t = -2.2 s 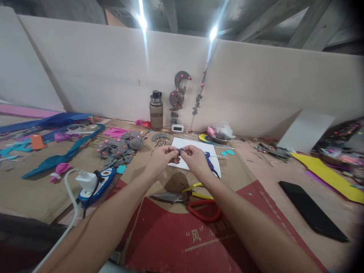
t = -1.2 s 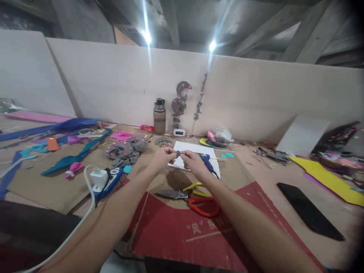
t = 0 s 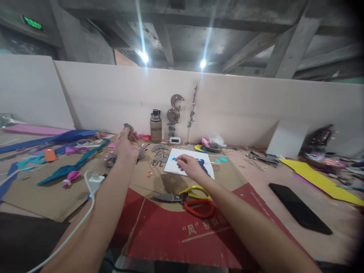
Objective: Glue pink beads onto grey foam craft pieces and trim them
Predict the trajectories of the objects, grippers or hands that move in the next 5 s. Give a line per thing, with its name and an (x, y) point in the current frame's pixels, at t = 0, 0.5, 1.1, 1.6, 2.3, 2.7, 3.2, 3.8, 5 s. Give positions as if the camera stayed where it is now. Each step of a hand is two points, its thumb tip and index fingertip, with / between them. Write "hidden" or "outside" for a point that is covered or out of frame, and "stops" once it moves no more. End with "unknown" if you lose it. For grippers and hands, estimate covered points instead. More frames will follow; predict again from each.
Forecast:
red and yellow handled scissors: (184, 199) (183, 198) (196, 184) (200, 170) (197, 152) (199, 153) (201, 154) (192, 155) (192, 155)
small grey foam piece: (128, 127) (158, 135) (160, 144) (157, 143) (181, 152) (188, 156) (190, 157) (172, 147) (170, 148)
thin grey string: hidden hidden hidden (169, 178) (176, 164) (180, 173) (180, 175) (174, 167) (171, 172)
left hand: (129, 128)/(128, 129) (159, 136)/(158, 136) (161, 145)/(159, 146) (156, 142)/(155, 143) (181, 153)/(179, 156) (187, 159)/(185, 161) (189, 159)/(187, 162) (171, 149)/(169, 150) (169, 149)/(167, 150)
right hand: (179, 161)/(176, 162) (201, 213)/(186, 194) (210, 188)/(194, 175) (211, 180)/(202, 166) (190, 159)/(194, 151) (191, 159)/(196, 153) (193, 158)/(198, 159) (196, 161)/(192, 149) (203, 160)/(193, 150)

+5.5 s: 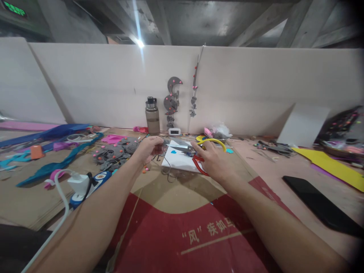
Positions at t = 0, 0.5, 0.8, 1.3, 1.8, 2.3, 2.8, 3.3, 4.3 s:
red and yellow handled scissors: (192, 149) (191, 149) (190, 150) (190, 150) (191, 153) (189, 153) (188, 155) (186, 162) (172, 191)
small grey foam piece: (167, 141) (167, 141) (167, 141) (168, 142) (166, 144) (165, 145) (165, 145) (159, 139) (189, 148)
thin grey string: (169, 169) (169, 169) (169, 169) (169, 170) (169, 169) (169, 170) (169, 170) (169, 174) (176, 167)
left hand: (165, 141)/(163, 143) (165, 140)/(162, 143) (165, 141)/(162, 144) (166, 142)/(163, 145) (165, 142)/(163, 144) (164, 143)/(161, 144) (163, 144)/(161, 145) (157, 139)/(156, 140) (185, 145)/(183, 148)
right hand: (204, 154)/(193, 143) (204, 155)/(192, 143) (204, 154)/(192, 144) (202, 155)/(192, 144) (202, 157)/(190, 147) (201, 157)/(189, 148) (200, 160)/(189, 150) (196, 167)/(184, 158) (178, 165)/(175, 158)

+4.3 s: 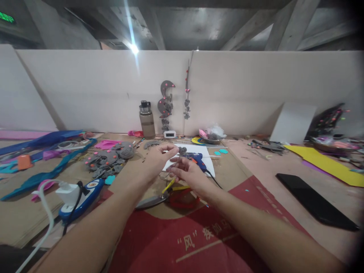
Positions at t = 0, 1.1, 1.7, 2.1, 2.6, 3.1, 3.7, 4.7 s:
small grey foam piece: (182, 151) (173, 146) (170, 166) (168, 166) hidden hidden hidden hidden
thin grey string: (170, 171) (164, 176) (169, 177) (167, 178) (174, 174) (173, 173) (177, 170) (179, 169)
left hand: (178, 149)/(176, 151) (171, 147)/(170, 150) (167, 165)/(166, 172) (165, 162)/(165, 166) (182, 162)/(181, 167) (181, 166)/(179, 168) (181, 160)/(179, 167) (181, 157)/(179, 162)
right hand: (172, 169)/(169, 162) (178, 171)/(172, 170) (184, 171)/(181, 170) (184, 171)/(180, 171) (181, 165)/(185, 165) (180, 164)/(186, 158) (183, 160)/(187, 154) (184, 158)/(185, 161)

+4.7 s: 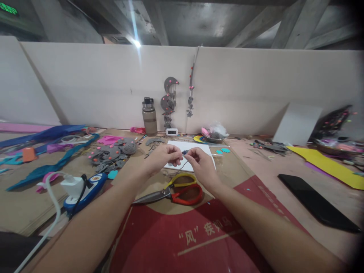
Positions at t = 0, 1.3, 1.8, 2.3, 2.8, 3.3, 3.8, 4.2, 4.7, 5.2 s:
thin grey string: (182, 165) (179, 173) (177, 172) (176, 171) (176, 171) (179, 173) (181, 177) stops
left hand: (184, 154)/(182, 159) (186, 157)/(185, 157) (186, 165)/(182, 166) (183, 152)/(184, 157) (183, 159)/(183, 160) (182, 153)/(181, 158) (187, 154)/(187, 156) (190, 156)/(184, 162) (187, 151)/(185, 157) (188, 159)/(185, 160)
right hand: (187, 155)/(188, 158) (185, 155)/(184, 158) (184, 163)/(181, 160) (184, 157)/(180, 156) (185, 158)/(182, 156) (190, 149)/(191, 150) (187, 152)/(188, 155) (185, 155)/(188, 157) (187, 153)/(185, 152) (188, 156)/(187, 162)

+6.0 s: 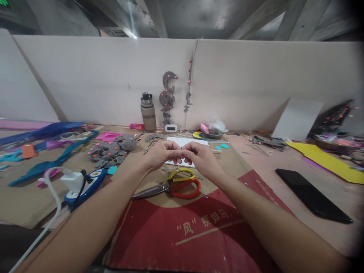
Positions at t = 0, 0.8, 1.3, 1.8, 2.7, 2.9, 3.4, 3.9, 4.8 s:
small grey foam piece: hidden hidden hidden hidden (170, 159) (169, 159) (181, 148) (184, 148) (162, 134)
left hand: (185, 153)/(181, 156) (186, 149)/(183, 153) (185, 150)/(182, 152) (183, 145)/(182, 150) (170, 157)/(171, 158) (168, 160)/(169, 160) (182, 149)/(182, 146) (183, 147)/(182, 147) (162, 133)/(159, 133)
right hand: (182, 151)/(183, 156) (185, 151)/(184, 152) (184, 151)/(187, 153) (188, 146)/(185, 148) (181, 155)/(180, 160) (177, 167)/(176, 168) (184, 151)/(184, 151) (187, 148)/(185, 152) (180, 162)/(176, 164)

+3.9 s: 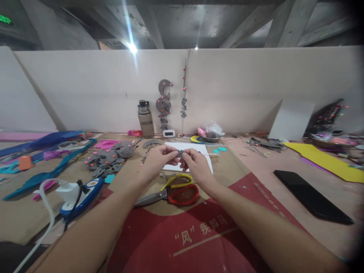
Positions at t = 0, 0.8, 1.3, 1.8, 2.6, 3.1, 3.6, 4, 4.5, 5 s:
red and yellow handled scissors: (166, 194) (166, 194) (172, 194) (185, 172) (224, 137) (266, 113) (243, 126) (191, 157) (194, 159) (194, 159)
small grey foam piece: (180, 154) (158, 140) (160, 140) (174, 153) hidden hidden hidden (164, 140) (167, 141) (168, 143)
thin grey string: (172, 177) (172, 177) (172, 177) (172, 177) (169, 168) (163, 160) (148, 171) hidden hidden hidden
left hand: (180, 152)/(179, 153) (158, 139)/(156, 140) (158, 139)/(156, 140) (174, 153)/(171, 154) (151, 173)/(151, 172) (142, 168)/(141, 166) unknown
right hand: (183, 154)/(182, 157) (177, 168)/(173, 170) (191, 201)/(174, 186) (187, 189)/(183, 188) (217, 153)/(211, 136) (253, 123)/(248, 115) (236, 133)/(232, 129) (191, 165)/(186, 152) (199, 167)/(192, 152) (199, 167)/(192, 153)

